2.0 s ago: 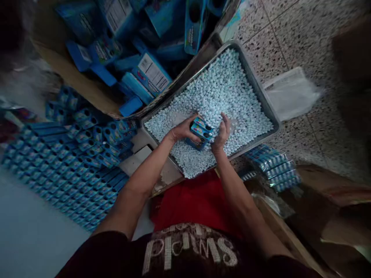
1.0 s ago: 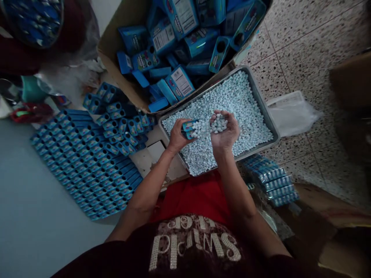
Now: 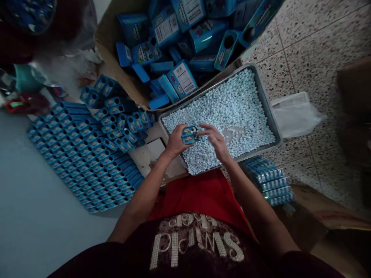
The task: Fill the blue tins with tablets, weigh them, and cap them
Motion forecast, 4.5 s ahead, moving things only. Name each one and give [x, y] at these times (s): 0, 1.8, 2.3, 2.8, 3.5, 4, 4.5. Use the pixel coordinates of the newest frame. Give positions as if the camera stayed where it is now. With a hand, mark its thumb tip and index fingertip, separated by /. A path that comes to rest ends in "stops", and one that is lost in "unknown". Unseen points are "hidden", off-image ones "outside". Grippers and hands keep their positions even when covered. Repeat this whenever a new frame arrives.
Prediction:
pair of blue tins: [190, 135] hidden [85, 61] [94, 72] stops
blue tin: hidden hidden hidden [159, 88] [177, 114] [194, 131] [190, 143]
blue tin: [181, 80] [181, 80] [181, 80] [191, 85] [207, 124] [204, 150] [195, 152]
right hand: [211, 133]/[205, 133] [217, 135]/[220, 129] [198, 100]/[201, 90] [187, 88]/[197, 64] [208, 126]/[214, 113] [203, 142]/[206, 142] unknown

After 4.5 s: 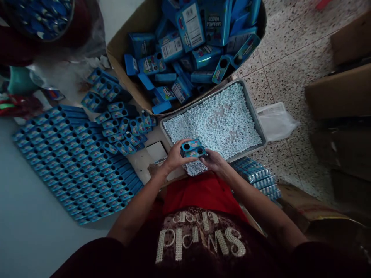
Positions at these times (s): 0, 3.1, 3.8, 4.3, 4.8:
blue tin: [191, 145] [206, 133] [194, 135] [195, 135] [189, 126]
blue tin: [195, 153] [203, 139] [194, 141] [196, 141] [189, 132]
left hand: [197, 158]/[191, 140] [207, 141]/[202, 132] [197, 145]/[195, 131] [198, 144]/[195, 131] [189, 137]/[184, 123]

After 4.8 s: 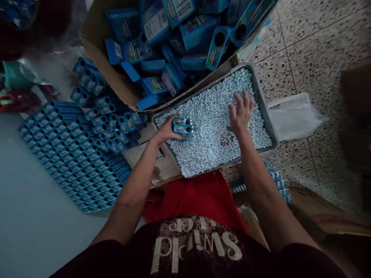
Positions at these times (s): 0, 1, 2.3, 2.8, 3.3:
blue tin: [183, 123] [191, 131] [184, 134] [186, 132] [176, 138]
blue tin: [183, 130] [191, 138] [186, 140] [189, 140] [180, 146]
left hand: [183, 135]/[178, 119] [191, 139]/[190, 127] [180, 145]/[180, 132] [189, 150]/[184, 133] [181, 152]/[172, 136]
right hand: [228, 104]/[229, 94] [216, 119]/[205, 124] [193, 127]/[187, 128] [212, 133]/[214, 125] [188, 119]/[193, 116]

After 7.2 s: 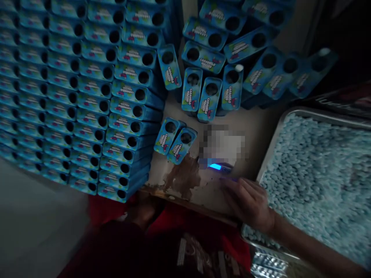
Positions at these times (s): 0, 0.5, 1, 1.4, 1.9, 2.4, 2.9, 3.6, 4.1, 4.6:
blue tin: [181, 145] [181, 145] [181, 145] [181, 145] [193, 143] [209, 147] [228, 151] [228, 151] [228, 151] [254, 162]
right hand: [226, 187]/[220, 182] [238, 172]/[242, 163] [319, 222]/[316, 201] [235, 208]/[236, 200] [242, 216]/[241, 207] [272, 186]/[273, 179] [283, 181]/[301, 164] [284, 168]/[297, 153] [281, 168]/[287, 162] outside

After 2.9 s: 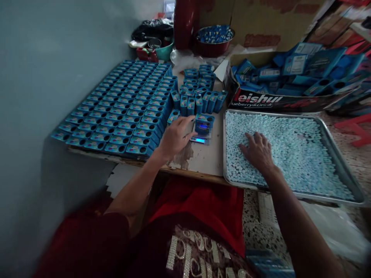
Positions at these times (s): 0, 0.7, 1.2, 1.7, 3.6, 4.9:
blue tin: [203, 124] [203, 124] [203, 124] [215, 122] [202, 122] [202, 122]
left hand: [195, 133]/[197, 119] [181, 140]/[185, 135] [184, 137]/[185, 130] [215, 128]/[216, 117] [204, 125]/[199, 116] [168, 131]/[167, 127]
right hand: [241, 144]/[245, 135] [237, 136]/[241, 130] [238, 140]/[242, 139] [267, 119]/[264, 129] [244, 122]/[249, 124] [211, 118]/[210, 111]

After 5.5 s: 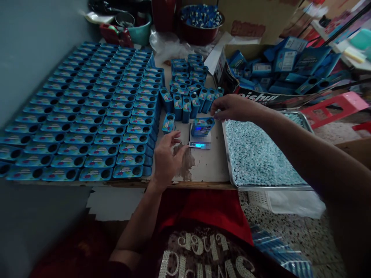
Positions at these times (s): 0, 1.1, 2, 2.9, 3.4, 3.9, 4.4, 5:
blue tin: [169, 124] [169, 124] [169, 124] [194, 125] [203, 128] stops
blue tin: [203, 126] [203, 126] [201, 127] [168, 143] [167, 120] [164, 171] [159, 177] [159, 179]
left hand: [186, 145]/[180, 134] [185, 144]/[181, 131] [198, 131]/[194, 119] [173, 145]/[173, 137] [169, 127]/[170, 117] [159, 170]/[170, 163] [152, 180]/[166, 167] [175, 153]/[178, 140]

